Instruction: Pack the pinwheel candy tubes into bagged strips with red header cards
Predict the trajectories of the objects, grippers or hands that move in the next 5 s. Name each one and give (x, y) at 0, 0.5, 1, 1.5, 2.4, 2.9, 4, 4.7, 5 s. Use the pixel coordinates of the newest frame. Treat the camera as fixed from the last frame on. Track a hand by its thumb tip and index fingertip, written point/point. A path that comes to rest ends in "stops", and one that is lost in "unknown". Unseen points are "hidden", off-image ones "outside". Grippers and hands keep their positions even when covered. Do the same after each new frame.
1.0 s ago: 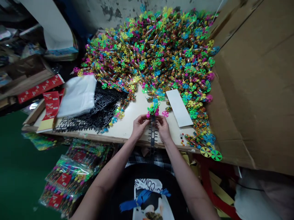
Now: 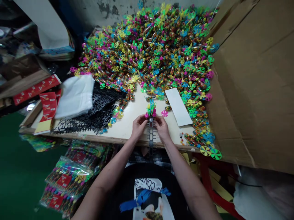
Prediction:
black plastic holder strip: (151, 131) (154, 130) (151, 127) (145, 124) stops
candy tube with yellow cap and blue pinwheel: hidden hidden (159, 96) (151, 96) (171, 124) (176, 148) (176, 148) (169, 149) (173, 146)
left hand: (149, 120)/(147, 115) (150, 122)/(148, 119) (147, 120)/(148, 117) (131, 102)/(132, 100) (177, 129)/(180, 119) (177, 155)/(180, 142) (177, 152)/(180, 143) (174, 152)/(177, 146) (180, 166)/(184, 164)
right hand: (152, 121)/(154, 117) (153, 122)/(153, 118) (155, 121)/(151, 117) (152, 96)/(151, 94) (171, 129)/(165, 119) (178, 146)/(180, 141) (178, 156)/(180, 159) (185, 173)/(190, 178) (181, 158)/(168, 153)

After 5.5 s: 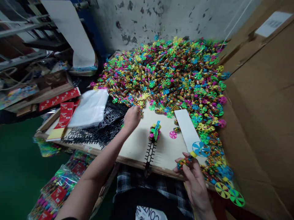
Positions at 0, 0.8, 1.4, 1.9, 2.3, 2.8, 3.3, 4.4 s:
black plastic holder strip: (152, 145) (152, 145) (155, 148) (157, 148) stops
candy tube with yellow cap and blue pinwheel: (189, 158) (162, 146) (159, 144) (162, 145) (161, 145) (162, 144) (162, 144) hidden
candy tube with pink cap and yellow pinwheel: (140, 111) (146, 142) (151, 141) (152, 143) (154, 142) stops
candy tube with yellow cap and green pinwheel: hidden hidden hidden hidden hidden hidden (146, 109) (149, 149)
candy tube with pink cap and green pinwheel: hidden hidden hidden hidden hidden (161, 111) (161, 111) (177, 136)
left hand: (139, 112)/(141, 111) (154, 144)/(150, 146) (158, 142)/(154, 145) (155, 146)/(156, 142) (153, 146)/(157, 142) (145, 130)/(146, 127) (147, 112)/(147, 112) (157, 149)/(151, 151)
right hand: (185, 163)/(183, 154) (158, 148)/(158, 144) (157, 147)/(156, 143) (158, 146)/(157, 142) (159, 147)/(157, 142) (166, 148)/(159, 143) (163, 115)/(161, 111) (175, 136)/(173, 132)

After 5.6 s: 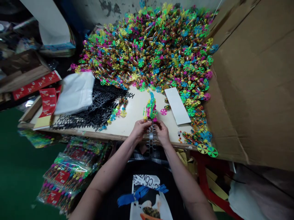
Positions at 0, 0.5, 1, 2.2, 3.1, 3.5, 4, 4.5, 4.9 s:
left hand: (154, 123)/(150, 124) (151, 122)/(148, 124) (151, 121)/(148, 123) (147, 122)/(149, 121) (146, 124)/(147, 120) (139, 115)/(140, 112) (137, 84)/(142, 81) (135, 101)/(140, 101) (136, 104)/(134, 103)
right hand: (153, 124)/(152, 122) (154, 123)/(153, 121) (153, 124)/(151, 121) (153, 122)/(151, 119) (153, 121)/(151, 120) (160, 113)/(156, 111) (156, 86)/(152, 78) (154, 92)/(152, 92) (156, 92)/(154, 91)

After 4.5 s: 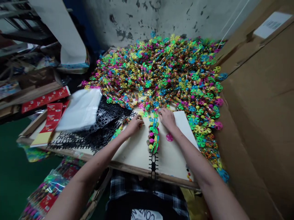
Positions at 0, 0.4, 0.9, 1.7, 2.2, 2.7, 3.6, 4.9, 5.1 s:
black plastic holder strip: (153, 150) (153, 150) (153, 150) (151, 153) (153, 151) (154, 151) (156, 148) (158, 160) (158, 160)
candy tube with yellow cap and yellow pinwheel: (140, 118) (138, 122) (133, 147) (143, 158) (145, 154) (148, 153) (142, 155) (162, 199) (164, 184)
candy tube with yellow cap and blue pinwheel: (161, 112) (163, 111) (175, 132) (158, 158) (160, 157) (161, 157) (162, 157) (162, 165) (162, 165)
left hand: (139, 123)/(144, 123) (140, 126)/(139, 125) (141, 148)/(137, 149) (155, 163)/(148, 162) (152, 158)/(149, 157) (152, 161)/(153, 158) (151, 162)/(145, 161) (166, 205)/(170, 213) (167, 198)/(168, 195)
right hand: (160, 115)/(158, 113) (162, 114)/(159, 112) (172, 133)/(170, 129) (155, 160)/(155, 156) (155, 159)/(156, 155) (156, 158)/(157, 155) (159, 159)/(158, 153) (175, 203)/(165, 186) (170, 193)/(163, 179)

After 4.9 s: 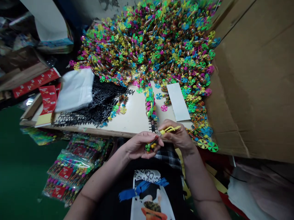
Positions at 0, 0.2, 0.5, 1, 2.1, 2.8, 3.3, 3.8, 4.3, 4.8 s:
candy tube with yellow cap and yellow pinwheel: (156, 139) (158, 132) (159, 127) (149, 131) (150, 120) stops
candy tube with pink cap and green pinwheel: hidden hidden hidden hidden hidden hidden hidden (135, 79) (134, 83) (139, 122)
candy tube with green pinwheel: hidden hidden hidden hidden hidden hidden hidden (151, 80) (160, 78) (167, 121)
left hand: (157, 137)/(162, 146) (159, 136)/(161, 139) (155, 133)/(158, 130) (146, 134)/(149, 134) (150, 122)/(151, 121) (149, 123)/(149, 120) (142, 118)/(144, 114) (138, 82)/(141, 81) (136, 85)/(135, 85) (146, 123)/(144, 125)
right hand: (164, 135)/(158, 131) (161, 131)/(157, 128) (159, 126)/(158, 128) (155, 134)/(153, 129) (158, 127)/(154, 123) (155, 125)/(153, 121) (161, 122)/(159, 119) (153, 82)/(147, 81) (156, 77)/(155, 78) (164, 120)/(164, 120)

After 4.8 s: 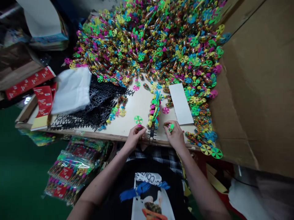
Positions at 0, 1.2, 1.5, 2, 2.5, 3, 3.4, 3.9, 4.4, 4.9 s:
candy tube with pink cap and green pinwheel: (139, 127) (147, 125) (148, 126) (146, 126) (150, 127) (152, 126) stops
candy tube with green pinwheel: (169, 126) (161, 129) (161, 129) (161, 129) (162, 128) (161, 129) (158, 125) hidden hidden hidden
left hand: (147, 128)/(145, 130) (150, 126)/(147, 127) (150, 127)/(150, 125) (151, 127)/(147, 126) (148, 129)/(153, 126) (150, 128)/(154, 128) (141, 110)/(143, 110) (145, 91)/(147, 90) stops
right hand: (165, 124)/(165, 124) (158, 130)/(158, 128) (159, 130)/(159, 127) (159, 130)/(158, 127) (159, 129)/(159, 127) (159, 129)/(157, 128) (169, 108)/(167, 107) (154, 72)/(154, 68) (158, 80)/(155, 74) (152, 74)/(154, 74)

